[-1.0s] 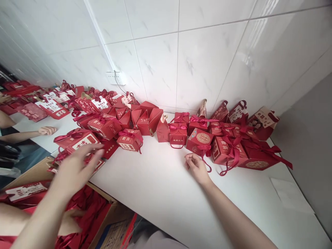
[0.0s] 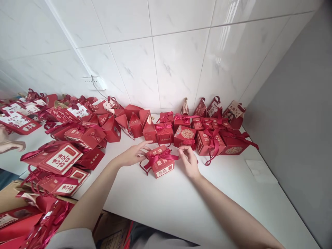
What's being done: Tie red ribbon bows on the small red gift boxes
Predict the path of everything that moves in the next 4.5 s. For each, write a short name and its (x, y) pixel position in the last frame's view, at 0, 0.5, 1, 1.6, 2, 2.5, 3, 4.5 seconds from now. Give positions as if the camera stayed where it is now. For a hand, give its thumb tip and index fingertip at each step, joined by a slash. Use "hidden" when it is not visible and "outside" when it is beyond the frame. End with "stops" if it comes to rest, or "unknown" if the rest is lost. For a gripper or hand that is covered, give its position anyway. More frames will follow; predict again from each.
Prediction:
small red gift box with gold characters and ribbon bow: (161, 162) (162, 158) (165, 159) (168, 159) (167, 157) (165, 159) stops
left hand: (148, 160)/(154, 143) (158, 146)/(160, 145) (154, 157)/(154, 157) (159, 155)/(157, 158) (158, 150)/(157, 154) (158, 148)/(157, 154) (158, 150)/(157, 152) (159, 155)/(157, 153)
right hand: (181, 150)/(181, 149) (151, 182)/(153, 182) (152, 179)/(152, 172) (154, 178)/(152, 174) (157, 173)/(153, 165) (178, 172)/(180, 181) (180, 179)/(183, 185) (174, 155)/(175, 154)

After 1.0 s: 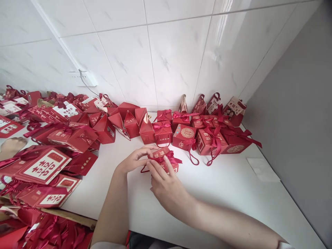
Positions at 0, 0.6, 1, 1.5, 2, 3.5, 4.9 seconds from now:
left hand: (152, 160)/(152, 160) (158, 158)/(156, 161) (157, 153)/(155, 156) (157, 150)/(155, 157) (156, 153)/(156, 155) (158, 159)/(156, 156) (165, 159)/(164, 163)
right hand: (151, 186)/(150, 177) (154, 184)/(151, 179) (156, 179)/(152, 169) (180, 177)/(183, 187) (184, 187)/(187, 193) (175, 158)/(175, 157) (168, 155)/(167, 153)

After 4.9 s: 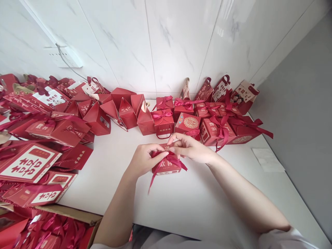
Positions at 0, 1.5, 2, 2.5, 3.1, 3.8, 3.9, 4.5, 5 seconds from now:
small red gift box with gold characters and ribbon bow: (167, 160) (168, 159) (166, 158) (167, 159) (163, 152) (163, 153) (163, 152) (165, 154) (164, 155)
left hand: (166, 153)/(166, 157) (165, 156)/(164, 159) (158, 147)/(160, 147) (165, 155)/(165, 157) (158, 144)/(158, 148) (161, 148)/(161, 148) (161, 148)/(161, 148) (163, 147)/(161, 147) (156, 140)/(158, 141)
right hand: (170, 150)/(169, 147) (173, 147)/(173, 146) (172, 146)/(172, 146) (174, 150)/(173, 144) (175, 145)/(176, 146) (181, 156)/(187, 159) (179, 159)/(186, 162) (188, 159)/(193, 164) (174, 140)/(178, 145)

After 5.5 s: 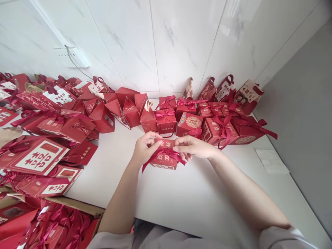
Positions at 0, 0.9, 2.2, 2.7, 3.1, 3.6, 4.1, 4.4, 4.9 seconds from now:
left hand: (161, 141)/(160, 140) (153, 152)/(152, 151) (155, 160)/(152, 169) (156, 162)/(155, 171) (158, 168)/(156, 173) (165, 148)/(166, 148) (168, 152)/(168, 154) (161, 145)/(161, 144) (160, 147)/(155, 155)
right hand: (172, 149)/(179, 153) (170, 150)/(171, 156) (173, 149)/(179, 155) (171, 149)/(176, 155) (170, 147)/(176, 153) (172, 150)/(175, 154) (172, 147)/(177, 153) (177, 137)/(167, 141) (175, 147)/(172, 153)

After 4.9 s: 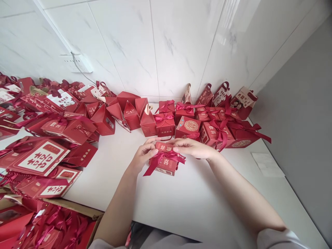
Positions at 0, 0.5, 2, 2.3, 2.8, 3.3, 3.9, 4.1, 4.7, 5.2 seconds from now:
left hand: (159, 149)/(154, 157) (160, 148)/(155, 160) (159, 147)/(158, 156) (161, 145)/(163, 153) (164, 154)/(160, 158) (153, 142)/(155, 148) (145, 168)/(143, 181) (151, 176)/(150, 186) (150, 174)/(148, 181) (152, 173)/(152, 178)
right hand: (174, 149)/(171, 155) (172, 150)/(177, 159) (171, 144)/(166, 151) (172, 143)/(165, 151) (172, 143)/(171, 141) (162, 169)/(164, 166) (170, 147)/(166, 150) (167, 151)/(166, 158) (170, 151)/(168, 157) (169, 148)/(165, 153)

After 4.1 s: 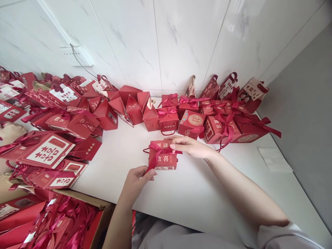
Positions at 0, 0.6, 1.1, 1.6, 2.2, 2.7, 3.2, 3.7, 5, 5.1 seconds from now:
left hand: (154, 169)/(153, 179) (153, 167)/(151, 174) (155, 167)/(155, 171) (158, 155)/(156, 152) (162, 155)/(159, 156) (160, 157)/(158, 158) (155, 156)/(152, 157) (155, 159)/(146, 171) (155, 158)/(152, 164) (156, 156)/(152, 163)
right hand: (170, 145)/(169, 152) (173, 144)/(171, 151) (172, 142)/(167, 147) (172, 144)/(167, 149) (172, 144)/(165, 146) (171, 143)/(166, 144) (173, 148)/(173, 155) (170, 145)/(177, 151) (174, 148)/(173, 146) (175, 155)/(172, 150)

